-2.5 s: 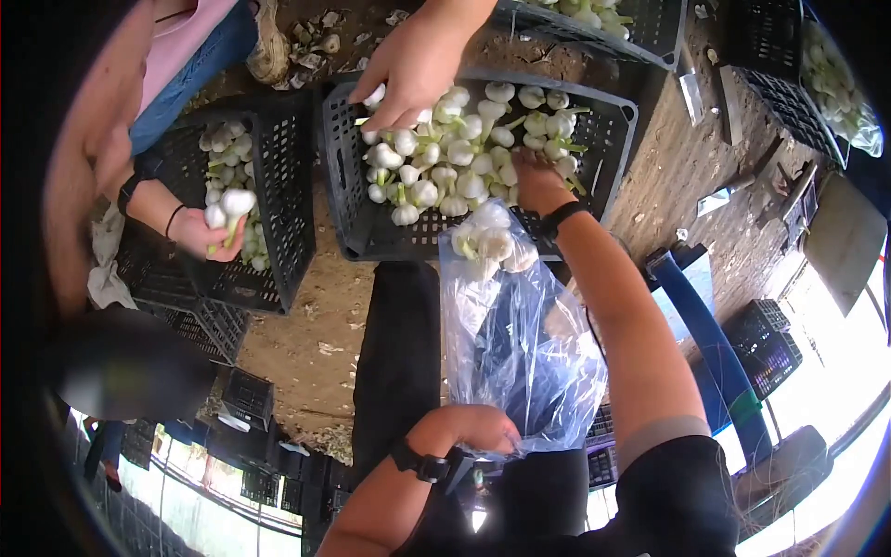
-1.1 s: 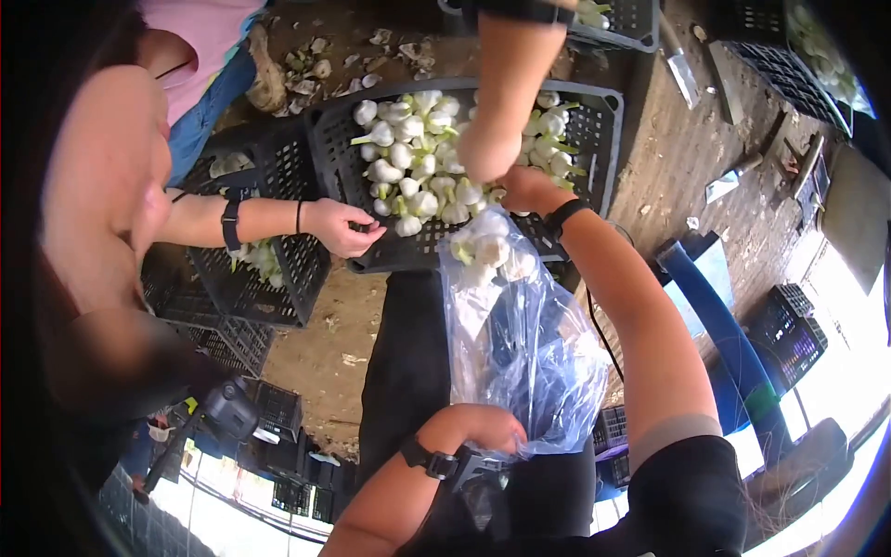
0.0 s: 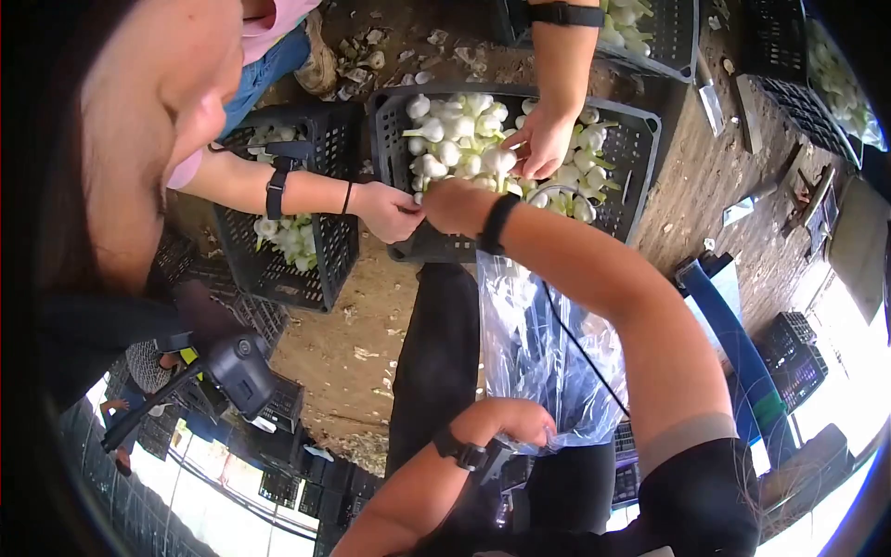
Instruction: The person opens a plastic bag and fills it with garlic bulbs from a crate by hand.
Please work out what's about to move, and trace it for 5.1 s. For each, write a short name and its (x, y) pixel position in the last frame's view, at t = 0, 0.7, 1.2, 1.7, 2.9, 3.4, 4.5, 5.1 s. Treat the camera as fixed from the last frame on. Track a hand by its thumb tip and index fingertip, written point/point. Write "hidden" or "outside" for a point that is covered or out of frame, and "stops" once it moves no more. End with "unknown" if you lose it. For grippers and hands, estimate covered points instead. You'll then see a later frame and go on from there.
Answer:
clear plastic bag: (543, 355) (537, 343) (551, 344) (536, 336) (570, 329) (582, 349) (511, 237) (509, 312)
left hand: (540, 445)/(550, 437) (539, 438)/(551, 433) (540, 439)/(548, 434) (542, 436)/(554, 430) (549, 425)/(562, 418) (530, 386)/(546, 359) (375, 309)/(371, 300) (422, 434)/(420, 409)
right hand: (452, 216)/(440, 208) (460, 193)/(452, 190) (511, 188)/(506, 182) (424, 142)/(418, 121) (558, 198)/(560, 160) (626, 343)/(642, 254) (622, 238)/(635, 210) (645, 337)/(656, 312)

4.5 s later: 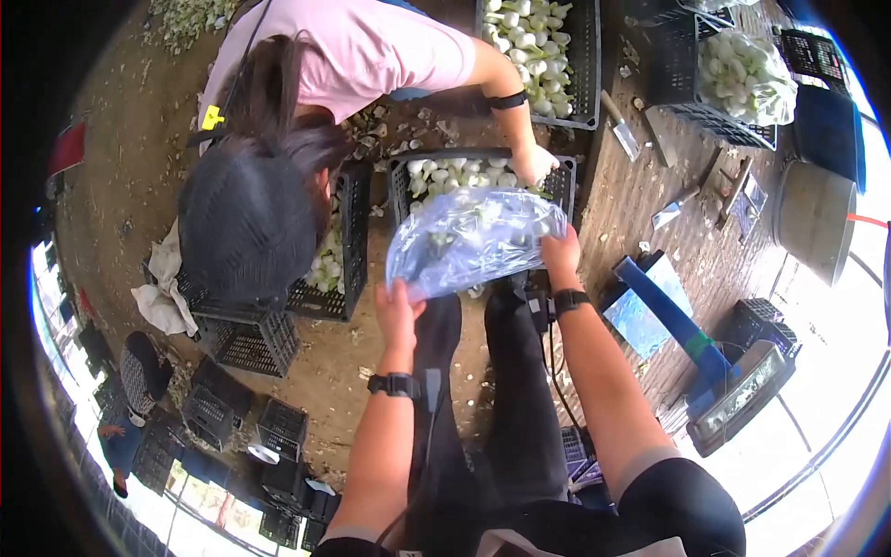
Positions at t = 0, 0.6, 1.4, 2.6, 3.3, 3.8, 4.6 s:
clear plastic bag: (476, 240) (477, 276) (494, 227) (466, 220) (459, 237) (456, 255) (459, 253)
white garlic bulb: hidden hidden hidden hidden (303, 310) (298, 282) hidden
left hand: (404, 279)/(398, 280) (432, 356)/(430, 339) (445, 498)/(439, 497) (333, 299)/(333, 295) (301, 310)/(299, 301) (295, 278)/(296, 265) (306, 261)/(304, 246)
right hand: (543, 235)/(551, 219) (563, 289)/(572, 277) (562, 437)/(580, 429) (514, 235)/(504, 201) (492, 261)/(477, 253) (483, 293)/(467, 288) (478, 287)/(464, 283)

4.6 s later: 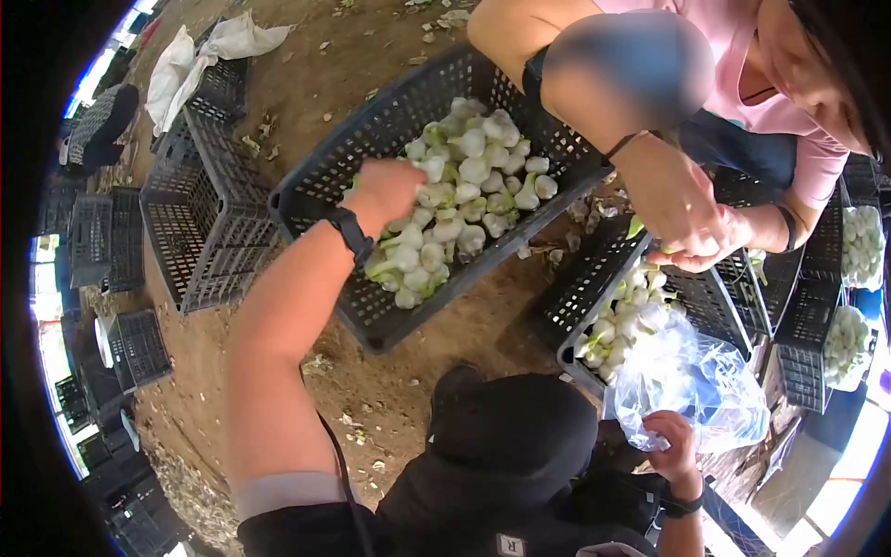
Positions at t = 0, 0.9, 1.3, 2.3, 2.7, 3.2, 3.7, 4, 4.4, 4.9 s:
clear plastic bag: (685, 386) (681, 389) (704, 395) (732, 442) (736, 446) (742, 445) (736, 461) (738, 469) (735, 469) (734, 454)
white garlic bulb with green stem: hidden hidden (479, 223) (702, 362) (690, 365) (667, 373) (658, 362) hidden hidden hidden
left hand: (399, 202)/(419, 181) (464, 249)/(468, 238) (465, 208)/(465, 208) (727, 348)/(735, 327) (717, 334)/(711, 347) (658, 390)/(670, 367) (646, 404)/(657, 383) (638, 381)/(642, 367) (683, 380)/(683, 376) (643, 385)/(657, 383)
right hand: (652, 444)/(649, 430) (640, 462)/(641, 432) (761, 413)/(794, 387) (743, 455)/(748, 446) (747, 452)/(751, 444) (750, 452)/(755, 451) (749, 469)/(755, 469) (739, 482)/(743, 484) (737, 481)/(743, 479) (741, 465)/(747, 464)

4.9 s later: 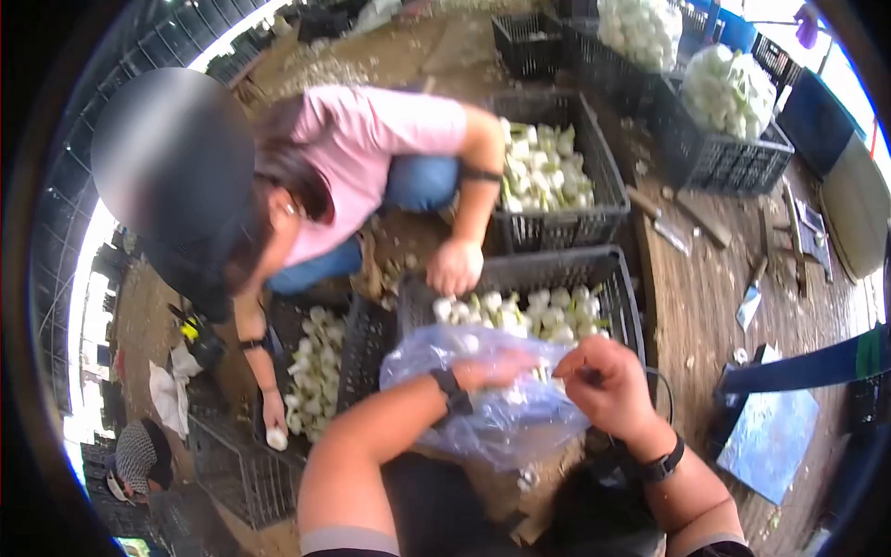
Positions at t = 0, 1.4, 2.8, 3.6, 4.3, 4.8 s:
clear plastic bag: (487, 393) (465, 395) (481, 383) (479, 381) (486, 379) (487, 382)
left hand: (524, 384)/(543, 369) (272, 447)/(274, 442) (354, 424)/(362, 413) (291, 402)/(299, 397) (340, 415)/(353, 395) (310, 436)/(326, 417)
right hand: (574, 380)/(564, 376) (560, 368)/(560, 367) (549, 356)/(546, 354) (543, 351)/(541, 349) (546, 354)/(540, 347) (555, 355)/(552, 351)

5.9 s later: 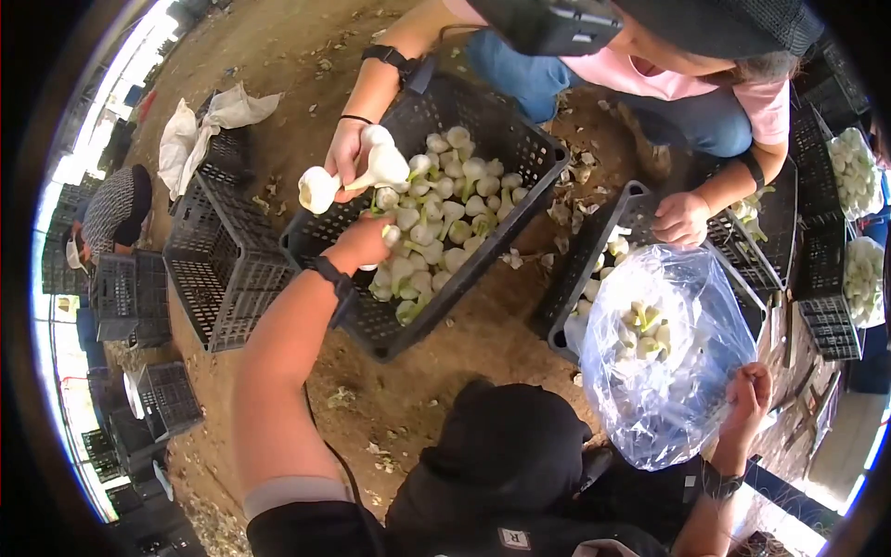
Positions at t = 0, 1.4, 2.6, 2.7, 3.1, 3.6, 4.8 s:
clear plastic bag: (665, 355) (663, 350) (672, 356) (689, 365) (722, 384) (672, 362) (664, 350)
white garlic bulb with green stem: hidden hidden (592, 346) (652, 376) hidden hidden hidden
left hand: (389, 254)/(394, 217) (356, 275)/(355, 267) (639, 322)/(644, 320) (697, 358)/(694, 357) (665, 320)/(671, 306) (519, 304)/(553, 305) (390, 211)/(404, 200)
right hand: (741, 374)/(747, 370) (736, 366)/(739, 362) (749, 366)/(750, 348) (760, 371)/(758, 361) (776, 393)/(780, 375) (765, 402)/(775, 377) (756, 372)/(758, 360)

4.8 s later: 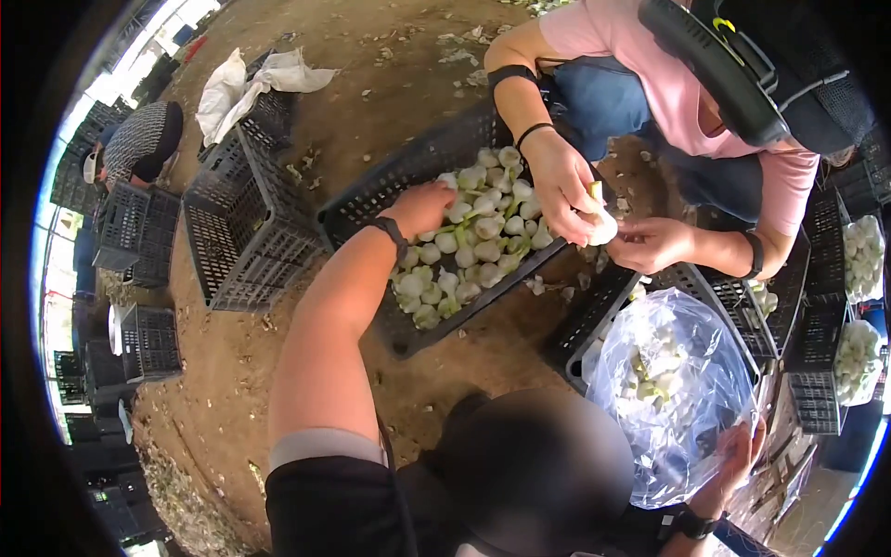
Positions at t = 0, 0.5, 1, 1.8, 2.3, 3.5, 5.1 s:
clear plastic bag: (668, 394) (666, 391) (665, 394) (659, 392) (658, 392) (677, 410) (670, 402)
left hand: (433, 213)/(449, 206) (474, 250)/(481, 234) (417, 280)/(431, 274) (435, 248)/(443, 238) (463, 251)/(460, 242) (665, 358)/(691, 338) (452, 260)/(462, 250)
right hand: (748, 425)/(751, 415) (737, 417)/(740, 407) (739, 423)/(743, 411) (734, 413)/(737, 401) (730, 410)/(733, 398) (747, 426)/(751, 414) (749, 426)/(753, 418)

